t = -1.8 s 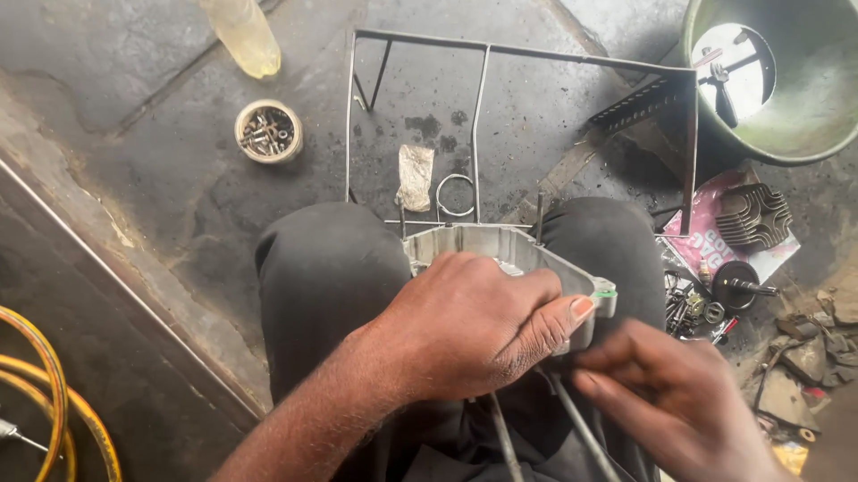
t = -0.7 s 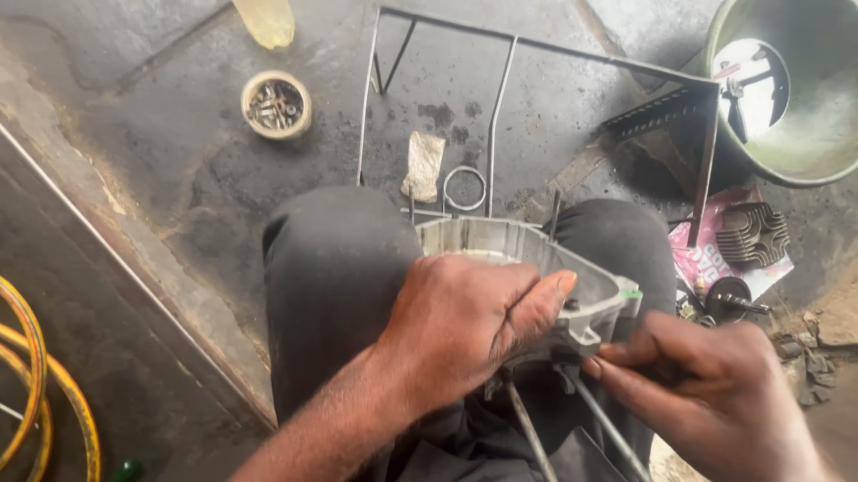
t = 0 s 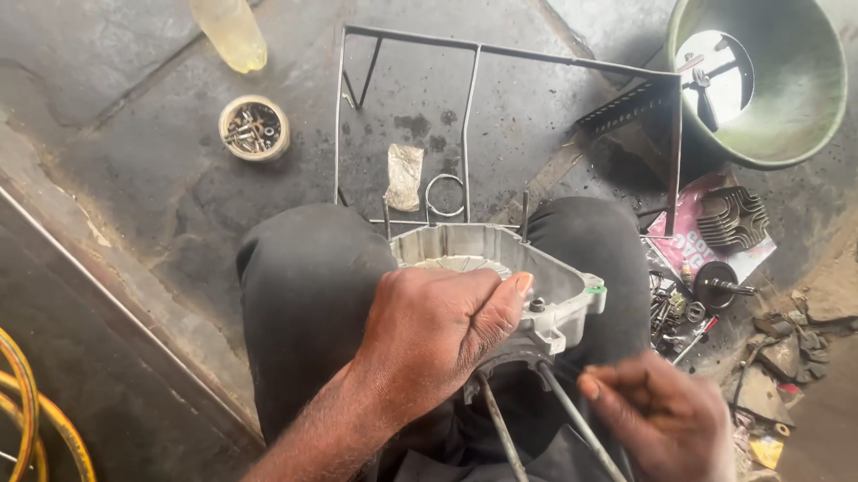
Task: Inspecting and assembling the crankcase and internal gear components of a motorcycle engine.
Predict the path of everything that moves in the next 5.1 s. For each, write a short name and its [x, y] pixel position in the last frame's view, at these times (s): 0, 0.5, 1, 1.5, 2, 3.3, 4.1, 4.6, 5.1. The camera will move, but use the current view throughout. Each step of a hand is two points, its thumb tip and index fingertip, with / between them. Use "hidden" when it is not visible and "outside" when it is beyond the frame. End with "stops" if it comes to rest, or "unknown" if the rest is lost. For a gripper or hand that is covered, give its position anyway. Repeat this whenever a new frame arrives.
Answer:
aluminium crankcase half with long studs: [489, 295] [511, 283] [521, 275] [518, 274] [511, 294] [524, 279] [514, 272] [518, 266] [520, 266]
left hand: [526, 283]/[493, 319] [531, 279]/[511, 304] [534, 282]/[507, 311] [529, 281]/[497, 314] [526, 263]/[492, 305] [488, 243]/[488, 303] [519, 291]/[508, 311] [517, 282]/[505, 299] [512, 278]/[505, 294]
right hand: [592, 383]/[601, 382] [567, 394]/[576, 403] [559, 388]/[570, 408] [561, 391]/[569, 404] [575, 387]/[577, 393] [556, 383]/[574, 341] [556, 377]/[567, 356] [550, 375]/[556, 351] [550, 371]/[558, 344]

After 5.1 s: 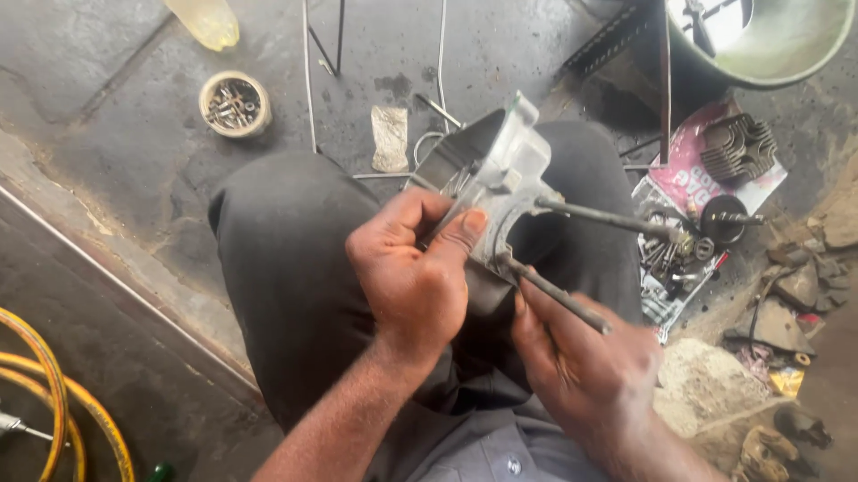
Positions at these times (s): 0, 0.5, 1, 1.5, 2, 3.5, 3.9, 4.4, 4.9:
aluminium crankcase half with long studs: [483, 194] [483, 192] [481, 204] [479, 239] [472, 263] [466, 270] [462, 247] [441, 233] [431, 247]
small black scraper blade: hidden hidden [543, 280] [634, 295] hidden hidden hidden [447, 247] [487, 223]
left hand: [475, 208]/[469, 224] [472, 209]/[464, 226] [493, 246]/[483, 256] [503, 283]/[467, 273] [506, 319]/[474, 304] [422, 158]/[450, 200] [430, 107]/[451, 163] [424, 85]/[453, 140] [431, 91]/[450, 153]
right hand: [523, 303]/[529, 274] [524, 299]/[528, 274] [553, 297]/[564, 280] [654, 313]/[649, 282] unknown

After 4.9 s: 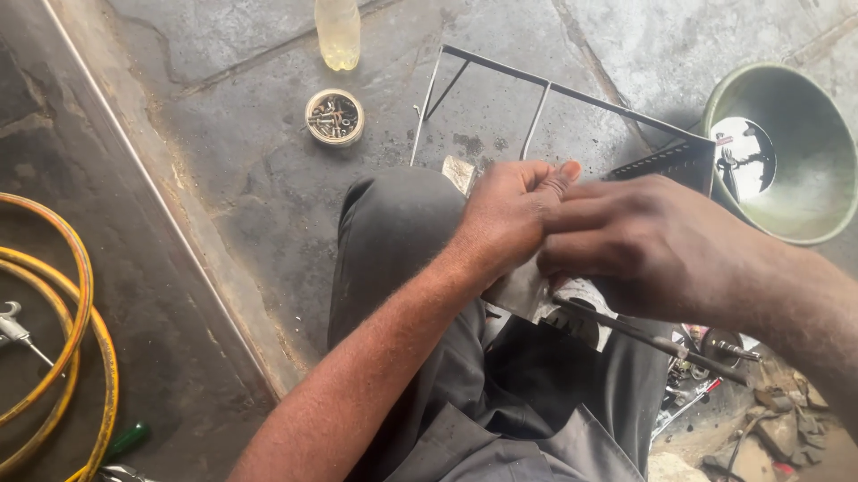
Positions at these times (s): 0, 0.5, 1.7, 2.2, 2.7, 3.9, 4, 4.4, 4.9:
aluminium crankcase half with long studs: [536, 278] [556, 272] [544, 276] [544, 280] [567, 279] [568, 255] [570, 253] [567, 255] [563, 256]
small black scraper blade: [591, 269] [611, 261] [571, 293] [570, 297] [620, 328] [582, 332] stops
left hand: [576, 162]/[569, 210] [571, 166]/[561, 216] [570, 173]/[559, 217] [571, 175]/[558, 217] [579, 176]/[560, 222] [579, 199]/[557, 233] [581, 197]/[558, 230] [576, 199]/[553, 233] [574, 200]/[551, 236]
right hand: [567, 266]/[556, 275] [642, 264]/[633, 251] [589, 272]/[595, 276] [586, 283]/[596, 281] [647, 335]/[646, 328] [600, 347]/[607, 341] stops

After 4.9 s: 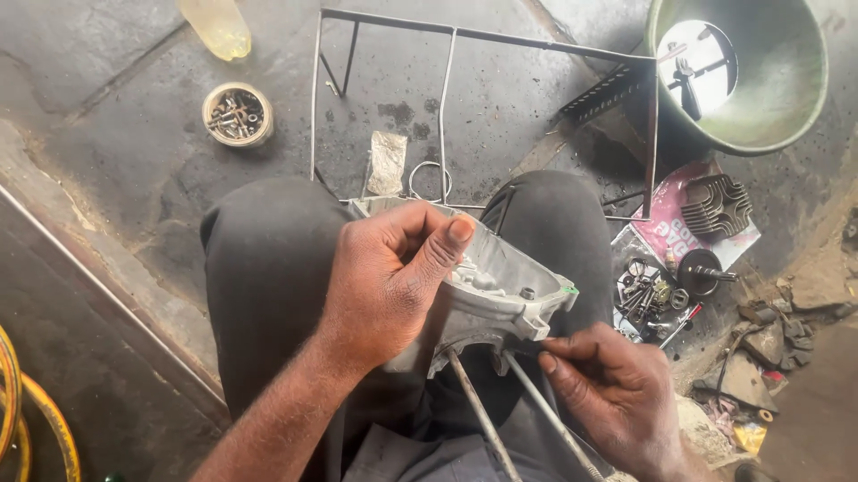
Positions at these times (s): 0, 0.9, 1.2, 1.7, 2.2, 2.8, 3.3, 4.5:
aluminium crankcase half with long studs: [466, 289] [467, 288] [475, 285] [481, 283] [479, 281] [483, 283] [481, 286] [495, 246]
small black scraper blade: [527, 347] [534, 345] [534, 346] [534, 346] [537, 337] [540, 326] [543, 322] hidden
left hand: [465, 223]/[457, 260] [461, 211]/[447, 258] [460, 193]/[454, 242] [450, 178]/[449, 222] [451, 162]/[451, 211] [441, 188]/[449, 233] [437, 186]/[448, 229] [396, 202]/[415, 251]
right hand: [546, 360]/[554, 356] [552, 358]/[564, 355] [567, 376]/[577, 370] [560, 369]/[557, 360] [536, 365]/[545, 362] [559, 355]/[566, 347] [555, 337]/[567, 347] [510, 371]/[512, 333]

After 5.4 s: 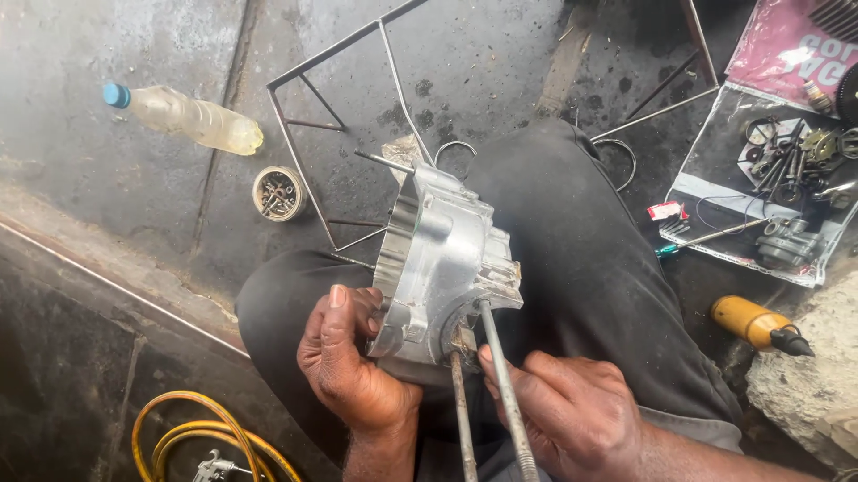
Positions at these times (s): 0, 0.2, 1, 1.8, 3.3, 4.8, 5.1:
aluminium crankcase half with long studs: [442, 268] [441, 270] [447, 265] [447, 248] [406, 271] [443, 277] [436, 271]
small black scraper blade: hidden hidden hidden hidden [463, 339] hidden [552, 297]
left hand: [331, 300]/[363, 332] [329, 300]/[362, 336] [373, 382]/[377, 306] [359, 363]/[379, 302] [341, 363]/[299, 341] [368, 368]/[386, 314] [412, 265]/[416, 300]
right hand: [491, 387]/[486, 346] [485, 382]/[480, 340] [502, 401]/[486, 373] [486, 380]/[472, 356] [493, 367]/[485, 349] [502, 393]/[489, 382] [574, 334]/[568, 303]

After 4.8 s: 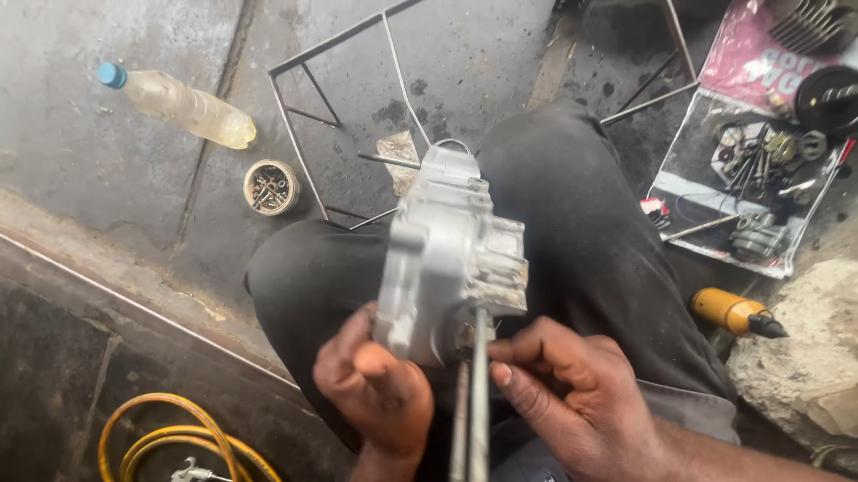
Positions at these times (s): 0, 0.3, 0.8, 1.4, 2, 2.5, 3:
aluminium crankcase half with long studs: [449, 261] [445, 252] [453, 269] [477, 251] [477, 250] [477, 235] [476, 229]
small black scraper blade: hidden [557, 276] [587, 235] hidden hidden hidden hidden
left hand: [380, 348]/[392, 303] [422, 244]/[424, 283] [529, 149]/[462, 219] [508, 118]/[469, 129] [482, 118]/[463, 122] [512, 98]/[452, 107] [504, 92]/[461, 91]
right hand: [509, 376]/[496, 366] [579, 311]/[572, 282] [616, 252]/[628, 229] [565, 225]/[574, 235] [564, 215]/[568, 242] [548, 219]/[556, 210] [546, 207]/[579, 227]

